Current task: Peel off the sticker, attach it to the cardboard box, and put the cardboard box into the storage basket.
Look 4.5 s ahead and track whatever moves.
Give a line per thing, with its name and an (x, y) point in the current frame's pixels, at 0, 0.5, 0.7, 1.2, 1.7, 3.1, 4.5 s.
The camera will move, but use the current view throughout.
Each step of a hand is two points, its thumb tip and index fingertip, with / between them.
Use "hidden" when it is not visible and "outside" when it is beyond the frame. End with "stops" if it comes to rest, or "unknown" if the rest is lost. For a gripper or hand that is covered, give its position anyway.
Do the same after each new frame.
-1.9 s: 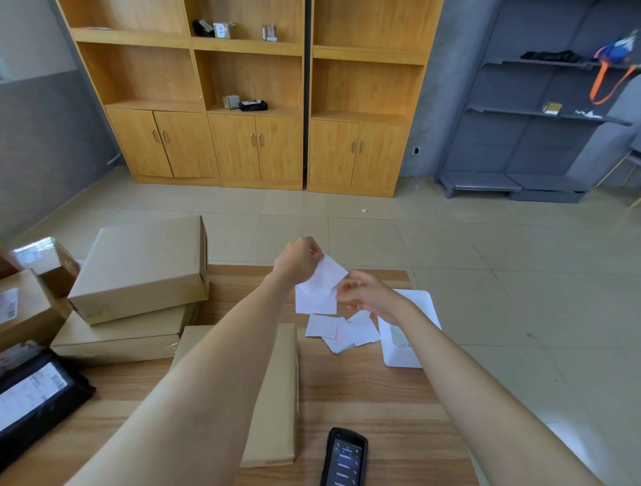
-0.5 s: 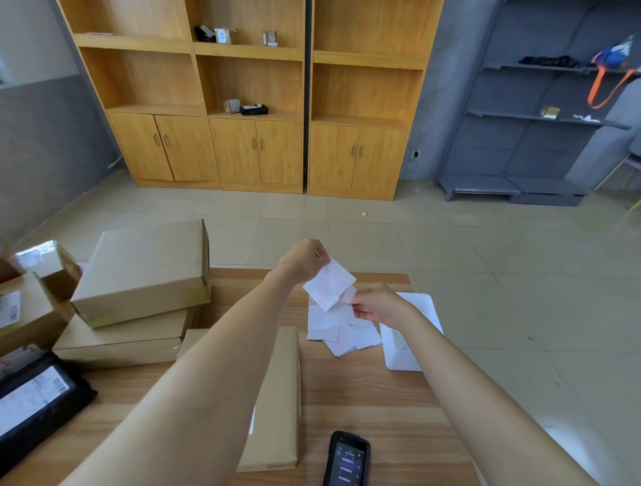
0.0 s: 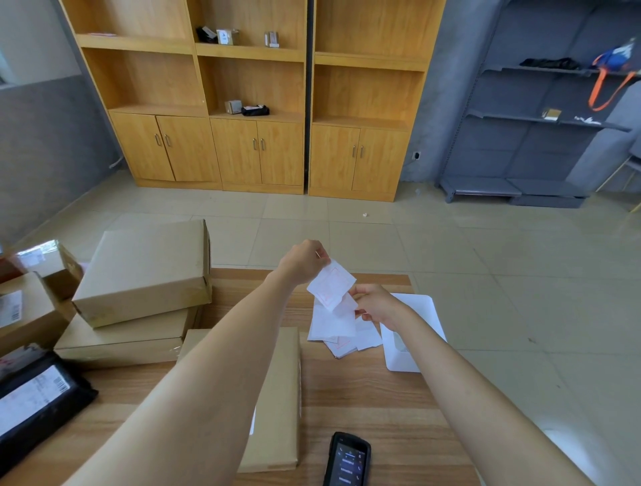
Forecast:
white sticker: (332, 285) (329, 286) (327, 287) (328, 286) (326, 281) (333, 340) (276, 340)
white sticker backing paper: (335, 320) (336, 330) (336, 330) (340, 332) (347, 342) (357, 341) (357, 338)
left hand: (325, 258)/(323, 262) (323, 259)/(321, 262) (324, 260)/(321, 263) (324, 261)/(321, 263) (317, 254)/(316, 258) (329, 312)/(331, 317) (259, 345)/(264, 349)
right hand: (357, 307)/(344, 304) (344, 299)/(347, 310) (347, 310)/(355, 312) (349, 319)/(353, 320) (365, 327)/(366, 321) (364, 330)/(359, 327) (288, 330)/(291, 330)

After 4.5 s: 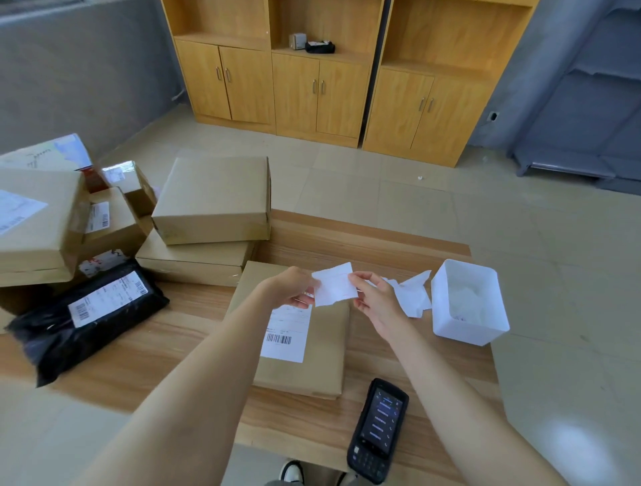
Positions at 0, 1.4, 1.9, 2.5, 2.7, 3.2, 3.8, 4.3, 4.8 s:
white sticker: (334, 285) (323, 348) stops
left hand: (316, 286)/(319, 291) (306, 348)/(297, 343) (302, 347)/(298, 342) (304, 342)/(316, 317) (305, 352)/(314, 322) (298, 360)/(299, 346) (287, 354)/(283, 342) (256, 313)/(229, 304) (252, 315)/(238, 328)
right hand: (347, 277)/(350, 278) (333, 347)/(339, 345) (331, 347)/(340, 348) (323, 345)/(326, 325) (315, 365)/(317, 336) (324, 354)/(333, 329) (335, 356)/(342, 330) (332, 324)/(351, 327) (321, 331)/(338, 342)

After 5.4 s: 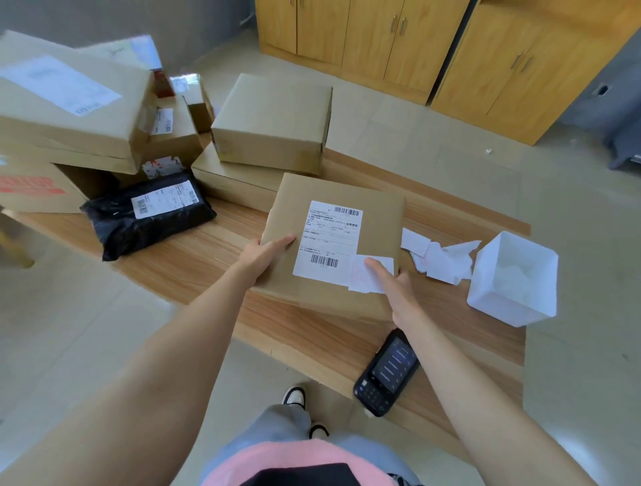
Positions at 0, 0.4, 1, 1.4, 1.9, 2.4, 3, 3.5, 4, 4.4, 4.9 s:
white sticker: (369, 275) (331, 261) (69, 300) outside outside outside outside outside outside outside outside
flat cardboard box with shipping label: (332, 243) (278, 241) outside outside outside outside outside outside outside outside outside
left hand: (293, 234)/(275, 244) (229, 240)/(210, 258) outside outside outside outside outside outside outside outside outside
right hand: (367, 261)/(378, 261) (323, 245)/(341, 239) (51, 287)/(96, 260) outside outside outside outside outside outside outside outside

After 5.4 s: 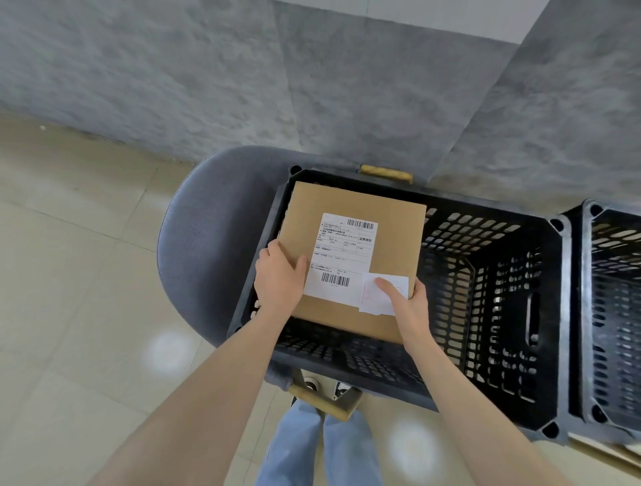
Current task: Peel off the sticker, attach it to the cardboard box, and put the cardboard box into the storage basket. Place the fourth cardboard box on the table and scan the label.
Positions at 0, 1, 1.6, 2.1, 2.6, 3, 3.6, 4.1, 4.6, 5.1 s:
white sticker: (382, 295) (385, 317) hidden hidden hidden hidden hidden hidden hidden hidden
flat cardboard box with shipping label: (348, 260) (332, 296) (332, 296) hidden hidden hidden hidden hidden hidden hidden
left hand: (301, 254)/(277, 241) (399, 258)/(388, 228) (620, 477)/(615, 408) unknown
right hand: (377, 281)/(407, 275) (449, 278)/(500, 251) outside unknown

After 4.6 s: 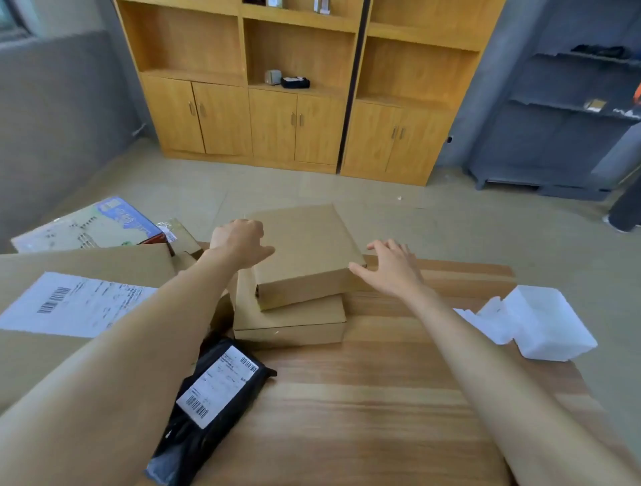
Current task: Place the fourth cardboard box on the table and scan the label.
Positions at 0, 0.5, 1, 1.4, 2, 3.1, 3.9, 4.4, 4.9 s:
cardboard box with yellow tape: (303, 253) (303, 253) (302, 250) (301, 251) (334, 217) (422, 327) (436, 353) (447, 345) (422, 349)
left hand: (273, 243)/(261, 230) (275, 257)/(254, 241) (280, 244)/(246, 256) (280, 246)/(253, 259) (313, 221)/(282, 220) (403, 366)/(368, 326) (377, 328)/(383, 359) (400, 319)/(381, 327) (393, 372)/(361, 327)
right hand: (351, 261)/(369, 246) (347, 253)/(360, 236) (329, 243)/(352, 236) (328, 245)/(339, 246) (368, 228)/(384, 223) (453, 372)/(470, 334) (507, 326)/(484, 358) (506, 308)/(487, 323) (476, 369)/(467, 343)

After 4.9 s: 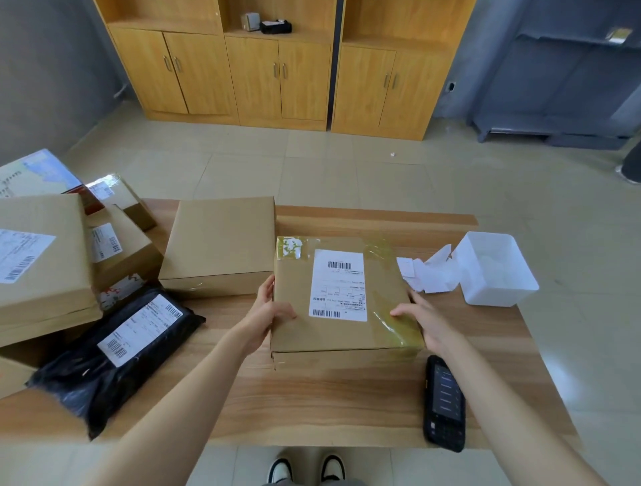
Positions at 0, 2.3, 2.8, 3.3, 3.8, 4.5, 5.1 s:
cardboard box with yellow tape: (343, 296) (327, 297) (327, 289) (329, 288) (353, 287) (344, 322) (343, 320)
left hand: (295, 315)/(281, 275) (341, 252)/(336, 240) (315, 245)/(292, 209) (318, 283)/(277, 269) (342, 254)/(334, 222) (352, 289)/(347, 262) (338, 288)/(318, 254)
right hand: (389, 313)/(389, 290) (315, 341)/(322, 352) (373, 301)/(420, 317) (357, 283)/(386, 293) (354, 315)/(367, 333) (327, 353)/(347, 377) (355, 352)/(364, 372)

